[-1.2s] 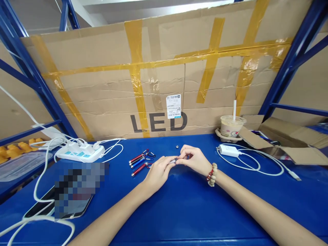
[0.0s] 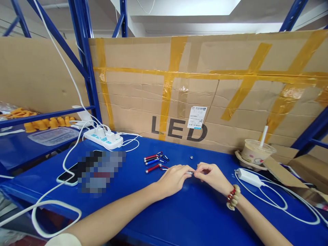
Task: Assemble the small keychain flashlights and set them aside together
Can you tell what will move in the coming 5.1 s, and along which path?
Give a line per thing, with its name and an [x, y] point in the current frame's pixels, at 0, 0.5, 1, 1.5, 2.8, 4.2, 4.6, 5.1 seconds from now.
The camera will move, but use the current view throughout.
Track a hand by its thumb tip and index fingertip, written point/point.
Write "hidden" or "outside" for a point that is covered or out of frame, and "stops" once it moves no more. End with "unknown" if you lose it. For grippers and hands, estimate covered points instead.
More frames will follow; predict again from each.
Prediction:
small purple flashlight body: [189, 173] [189, 171] [190, 174] [189, 171] [178, 163] [182, 167] stops
small flashlight end cap: [193, 174] [194, 171] [194, 174] [193, 171] hidden hidden hidden [191, 166]
left hand: [190, 174]/[196, 174] [191, 172]/[194, 176] [190, 174]/[189, 178] [190, 173]/[195, 170] [188, 161]/[182, 167] [185, 169]/[184, 169] stops
right hand: [192, 174]/[197, 176] [195, 173]/[194, 174] [192, 175]/[198, 179] [191, 173]/[196, 177] [199, 174]/[197, 174] [211, 149]/[213, 149] [202, 156]/[204, 153] [201, 147]/[204, 150]

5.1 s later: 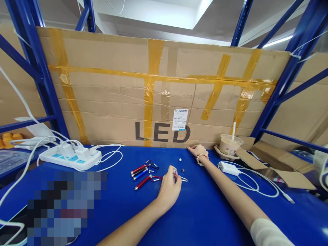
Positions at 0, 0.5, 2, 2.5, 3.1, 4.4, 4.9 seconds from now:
silver button battery: [173, 148] [173, 148] [173, 147] [177, 151] [178, 174] hidden hidden
left hand: [177, 176]/[177, 176] [177, 176]/[177, 176] [177, 176]/[177, 176] [177, 176]/[176, 175] [181, 176]/[177, 183] [183, 176]/[175, 183] [184, 177]/[175, 183]
right hand: [187, 148]/[190, 150] [187, 149]/[189, 151] [174, 148]/[178, 149] [177, 151]/[178, 151] [182, 178]/[179, 176] [191, 163]/[188, 162] [188, 170]/[183, 164]

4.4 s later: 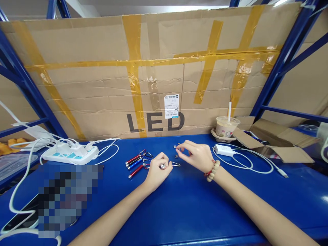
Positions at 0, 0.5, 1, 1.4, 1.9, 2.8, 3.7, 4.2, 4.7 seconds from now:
silver button battery: [178, 143] [178, 143] [178, 143] [178, 143] [178, 144] [179, 144] [168, 154] [164, 163] hidden
silver button battery: hidden hidden [181, 153] [181, 154] [168, 156] hidden hidden hidden hidden
left hand: [171, 162]/[162, 170] [172, 163]/[164, 169] [172, 165]/[164, 170] [171, 164]/[163, 169] [169, 163]/[164, 168] [170, 164]/[167, 166] [170, 164]/[167, 165] [171, 165]/[168, 166] [166, 164]/[164, 163]
right hand: [178, 149]/[177, 149] [179, 156]/[175, 150] [181, 153]/[181, 154] [181, 155]/[182, 155] [171, 157]/[168, 157] [179, 152]/[178, 143] [172, 156]/[168, 152] [166, 164]/[163, 162] [86, 205]/[70, 189]

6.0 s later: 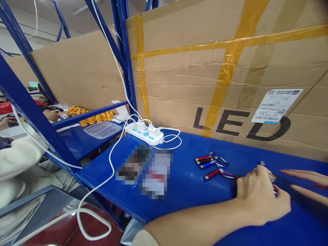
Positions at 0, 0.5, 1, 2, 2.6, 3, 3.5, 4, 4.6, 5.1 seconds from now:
small purple flashlight body: [272, 183] [273, 184] [278, 187] hidden [284, 182] [285, 182] [291, 186] [304, 196] [289, 189] [295, 193]
small flashlight end cap: hidden hidden hidden hidden [300, 180] [307, 180] [313, 187] [323, 199] [322, 196] outside
left hand: [280, 191]/[272, 177] [281, 193]/[271, 178] [290, 197]/[277, 182] [274, 169]/[274, 176] [288, 181]/[291, 185] [288, 184]/[293, 187] [295, 187]/[299, 187] [306, 197]/[313, 193] [294, 191]/[298, 193] [299, 196]/[295, 200]

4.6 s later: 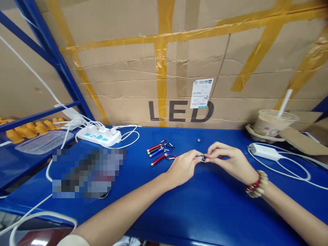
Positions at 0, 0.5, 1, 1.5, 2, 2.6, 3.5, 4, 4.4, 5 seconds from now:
small purple flashlight body: [199, 158] [201, 160] [200, 160] [201, 159] [200, 157] [189, 150] [197, 157] [198, 158] [199, 156] [188, 146]
small flashlight end cap: [204, 158] [208, 160] [203, 162] [204, 161] [207, 158] [200, 145] [200, 145] [200, 145] [200, 145] hidden
silver button battery: hidden hidden hidden hidden hidden [212, 175] [206, 157] [202, 156] hidden hidden
left hand: [200, 158]/[205, 159] [202, 161]/[201, 165] [203, 162]/[208, 158] [202, 160]/[208, 157] [203, 160]/[207, 157] [195, 150]/[195, 149] [204, 156]/[203, 158] [205, 161]/[209, 157] [206, 162]/[208, 152] [192, 145]/[193, 149]
right hand: [207, 158]/[207, 161] [206, 162]/[212, 165] [204, 162]/[211, 167] [204, 162]/[212, 164] [205, 156]/[210, 159] [205, 154]/[204, 155] [208, 157]/[207, 157] [205, 155]/[203, 157] [203, 154]/[204, 155] [206, 150]/[205, 143]

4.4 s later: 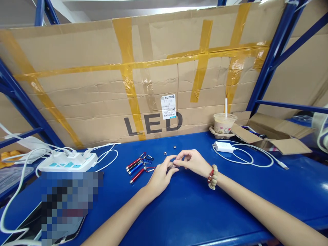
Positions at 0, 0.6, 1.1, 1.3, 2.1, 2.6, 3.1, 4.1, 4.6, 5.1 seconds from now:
small purple flashlight body: [172, 163] [161, 156] [164, 157] [163, 158] [166, 161] [171, 163] stops
small flashlight end cap: [165, 154] hidden hidden hidden hidden hidden hidden [174, 152] [173, 157] [174, 163]
left hand: [177, 167]/[178, 158] [164, 154]/[166, 157] [167, 159]/[168, 156] [167, 160]/[167, 156] [169, 160]/[170, 163] [173, 163]/[172, 166] [174, 164]/[172, 167] [173, 163]/[172, 162] [175, 164]/[175, 167] [173, 164]/[174, 164]
right hand: [174, 160]/[176, 161] [179, 156]/[177, 149] [176, 158]/[174, 152] [176, 158]/[174, 152] [174, 161]/[170, 160] [175, 162]/[173, 162] [175, 162]/[175, 158] [177, 155]/[176, 151] [175, 158]/[174, 155] [175, 163]/[176, 163]

